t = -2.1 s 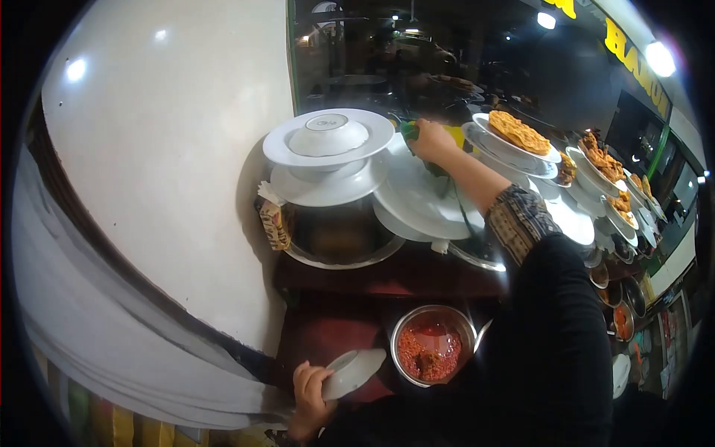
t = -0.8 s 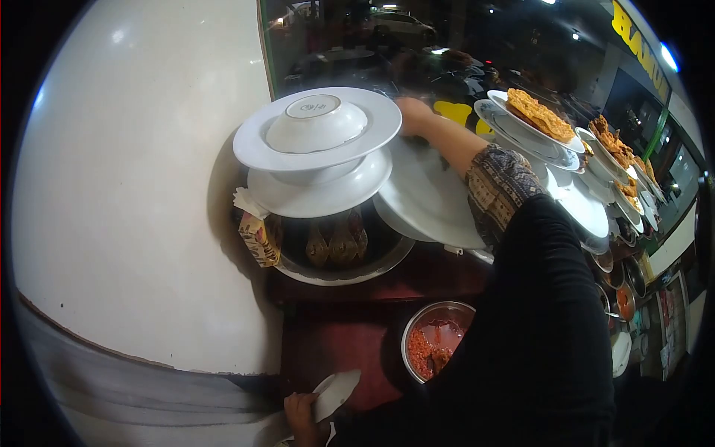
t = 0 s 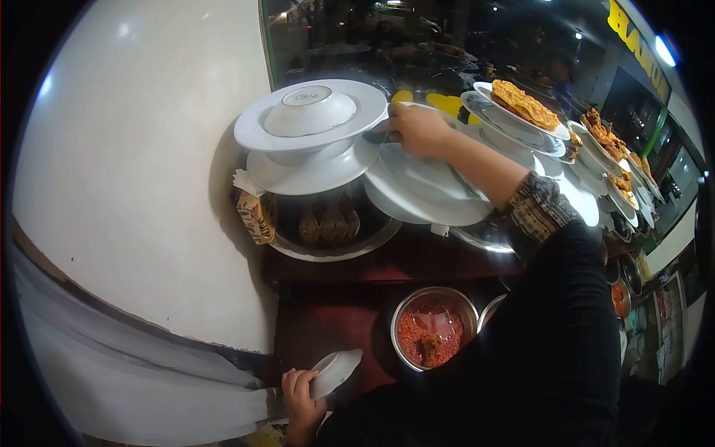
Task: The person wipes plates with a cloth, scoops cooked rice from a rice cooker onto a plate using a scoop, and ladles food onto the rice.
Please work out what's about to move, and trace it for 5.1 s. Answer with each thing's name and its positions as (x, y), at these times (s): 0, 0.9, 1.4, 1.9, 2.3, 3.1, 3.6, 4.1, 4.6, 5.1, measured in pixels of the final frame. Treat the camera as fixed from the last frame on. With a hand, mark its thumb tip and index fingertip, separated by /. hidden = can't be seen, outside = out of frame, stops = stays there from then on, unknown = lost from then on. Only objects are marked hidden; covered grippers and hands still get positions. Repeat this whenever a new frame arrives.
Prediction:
green checked cloth: (387, 137) (399, 135) (427, 191) (426, 158) (428, 182) (458, 211) (449, 226) (460, 208) (427, 166) (391, 119)
small white bowl: (335, 373) (336, 380) (336, 355) (335, 349) (336, 345) (323, 342) stops
left hand: (321, 389)/(315, 374) (319, 397)/(318, 385) (334, 372)/(330, 359) (354, 371)/(340, 355) (354, 374)/(342, 353) (430, 213)/(461, 209) (433, 206)/(456, 195) (429, 212)/(453, 198) (414, 208)/(444, 200) (435, 212)/(447, 204)
right hand: (396, 138)/(381, 133) (406, 139)/(392, 130) (441, 195)/(422, 185) (436, 162)/(423, 150) (437, 191)/(427, 174) (474, 213)/(452, 202) (472, 234)/(457, 221) (479, 217)/(468, 208) (443, 171)/(434, 159) (401, 124)/(395, 118)

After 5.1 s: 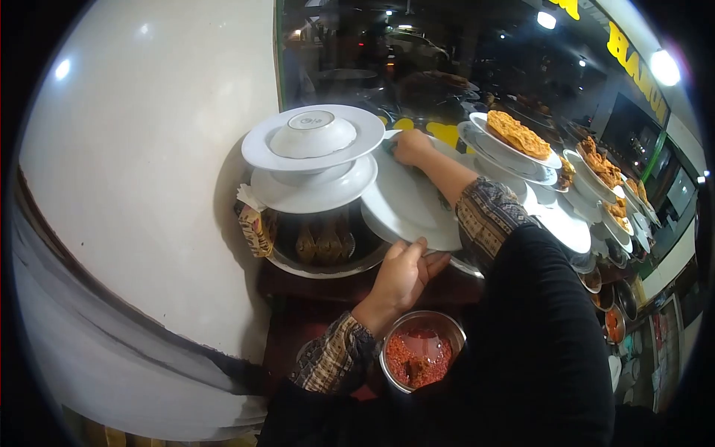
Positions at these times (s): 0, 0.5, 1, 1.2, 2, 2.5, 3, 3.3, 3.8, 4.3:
green checked cloth: (390, 146) (391, 158) (393, 171) (401, 195) (395, 280) (350, 346) (342, 367) (331, 361) (295, 326) (333, 344)
small white bowl: (307, 354) (307, 354) (307, 354) (307, 354) (307, 354) (307, 354) (323, 364) (321, 369) (308, 374) (337, 401)
left hand: (423, 236)/(435, 229) (423, 238)/(436, 230) (424, 238)/(437, 229) (421, 237)/(434, 228) (372, 250)/(405, 245) (290, 361)/(288, 353) (297, 354)/(299, 359) (296, 346)/(309, 350) (279, 349)/(296, 347) (266, 381)/(292, 370)
right hand: (399, 151)/(394, 145) (390, 134)/(386, 126) (397, 173)/(388, 166) (408, 198)/(396, 189) (402, 288)/(387, 262) (345, 327)/(341, 322) (337, 353)/(339, 344) (331, 351)/(333, 340) (308, 340)/(307, 317) (349, 363)/(349, 332)

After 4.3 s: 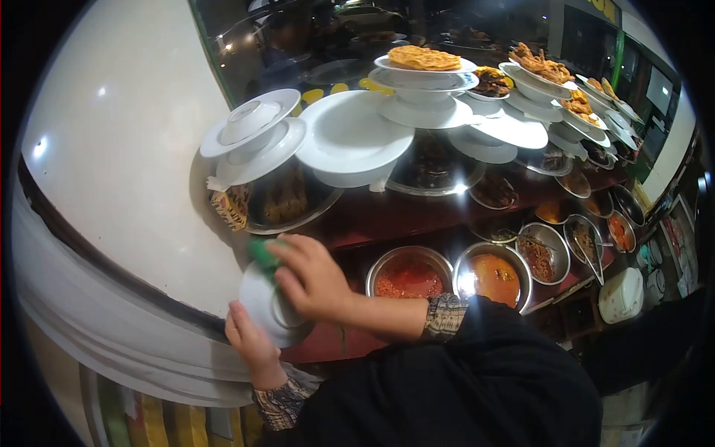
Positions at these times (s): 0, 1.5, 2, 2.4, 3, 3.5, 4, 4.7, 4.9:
green checked cloth: (266, 257) (361, 235) (389, 265) (407, 187) (395, 223) (441, 238) (477, 252) (520, 268) (528, 274)
small white bowl: (275, 305) (276, 299) (271, 277) (303, 240) (330, 211) (339, 167) (348, 150) (356, 128) (351, 126)
left hand: (228, 303)/(252, 295) (200, 328)/(217, 283) (270, 274)/(283, 248) (225, 288)/(258, 239) (268, 237)/(294, 205) (299, 169)/(320, 155) (355, 167)/(356, 182) (385, 132)/(361, 141) (377, 124)/(354, 135)
right hand: (284, 274)/(275, 244) (358, 268)/(330, 197) (372, 324)/(388, 227) (395, 211)/(378, 153) (375, 225)/(389, 201) (436, 232)/(439, 220) (478, 239)/(473, 234) (524, 256)/(516, 254) (533, 261)/(524, 262)

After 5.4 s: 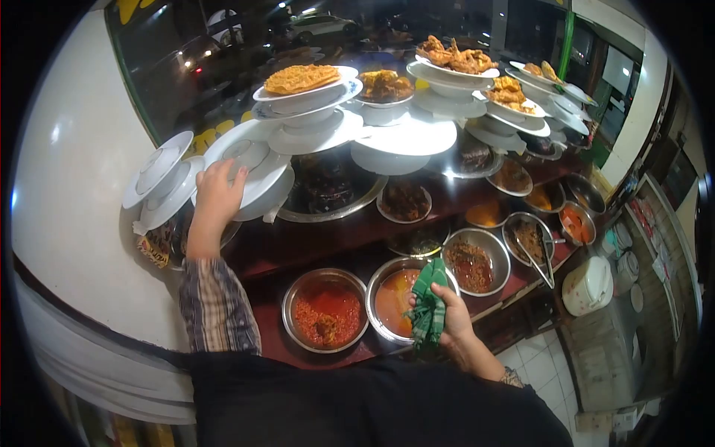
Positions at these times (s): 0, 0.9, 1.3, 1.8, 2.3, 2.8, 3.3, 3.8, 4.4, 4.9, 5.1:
green checked cloth: (429, 299) (458, 290) (506, 253) (445, 287) (452, 291) (474, 175) (416, 167) (402, 167) (384, 167) (402, 166) (411, 166)
left hand: (241, 172)/(230, 163) (361, 307)/(376, 303) (448, 288)/(458, 286) (440, 290)/(428, 275) (438, 287)/(438, 274) (438, 283)/(437, 265) (408, 307)/(418, 285) (388, 308)/(402, 290) (384, 301)/(400, 290) (355, 325)/(371, 315) (356, 320)/(372, 310)
right hand: (434, 286)/(425, 286) (463, 268)/(454, 267) (512, 236)/(503, 230) (456, 305)/(443, 274) (478, 286)/(441, 278) (493, 187)/(477, 172) (423, 171)/(412, 165) (373, 164)/(371, 162) (394, 168)/(388, 163) (346, 158)/(347, 160) (373, 166)/(370, 162)

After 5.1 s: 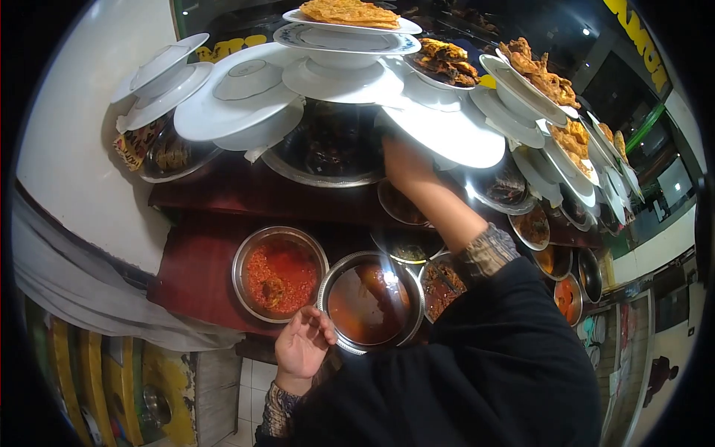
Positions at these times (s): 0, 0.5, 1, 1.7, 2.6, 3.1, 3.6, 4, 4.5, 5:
green checked cloth: (435, 164) (455, 172) (459, 171) hidden hidden hidden hidden hidden (547, 200) (546, 186)
left hand: (292, 317)/(314, 314) (323, 321)/(346, 321) (331, 321)/(352, 320) (342, 328)/(363, 325) (324, 325)/(342, 327) (279, 336)/(298, 336) (297, 330)/(317, 335) (364, 321)/(381, 328) (438, 319)/(450, 325) (450, 324)/(464, 328)
right hand: (392, 145)/(390, 139) (459, 173)/(455, 159) (463, 177)/(458, 170) (458, 129)/(460, 123) (404, 154)/(403, 154) (349, 104)/(350, 110) (359, 116)/(359, 120) (406, 170)/(406, 169) (552, 222)/(550, 202) (551, 195)/(544, 189)

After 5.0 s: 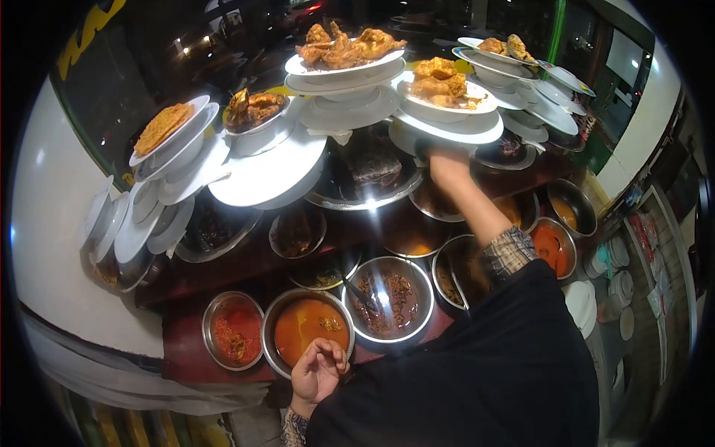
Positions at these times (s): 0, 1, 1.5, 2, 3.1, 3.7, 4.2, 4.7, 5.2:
green checked cloth: (428, 150) hidden hidden hidden hidden hidden (517, 122) (536, 145) hidden
left hand: (309, 347)/(326, 349) (287, 347)/(304, 348) (371, 341)/(388, 336) (433, 324)/(449, 320) (462, 302)/(474, 300) (477, 293)/(491, 289) (509, 267)/(521, 267) (506, 269)/(517, 267) (491, 288)/(501, 284)
right hand: (437, 155)/(429, 153) (392, 141)/(395, 141) (365, 117)/(366, 114) (398, 139)/(396, 136) (457, 109)/(452, 103) (462, 111)/(456, 106) (522, 134)/(519, 136) (515, 135)/(514, 136) (495, 96)/(494, 93)

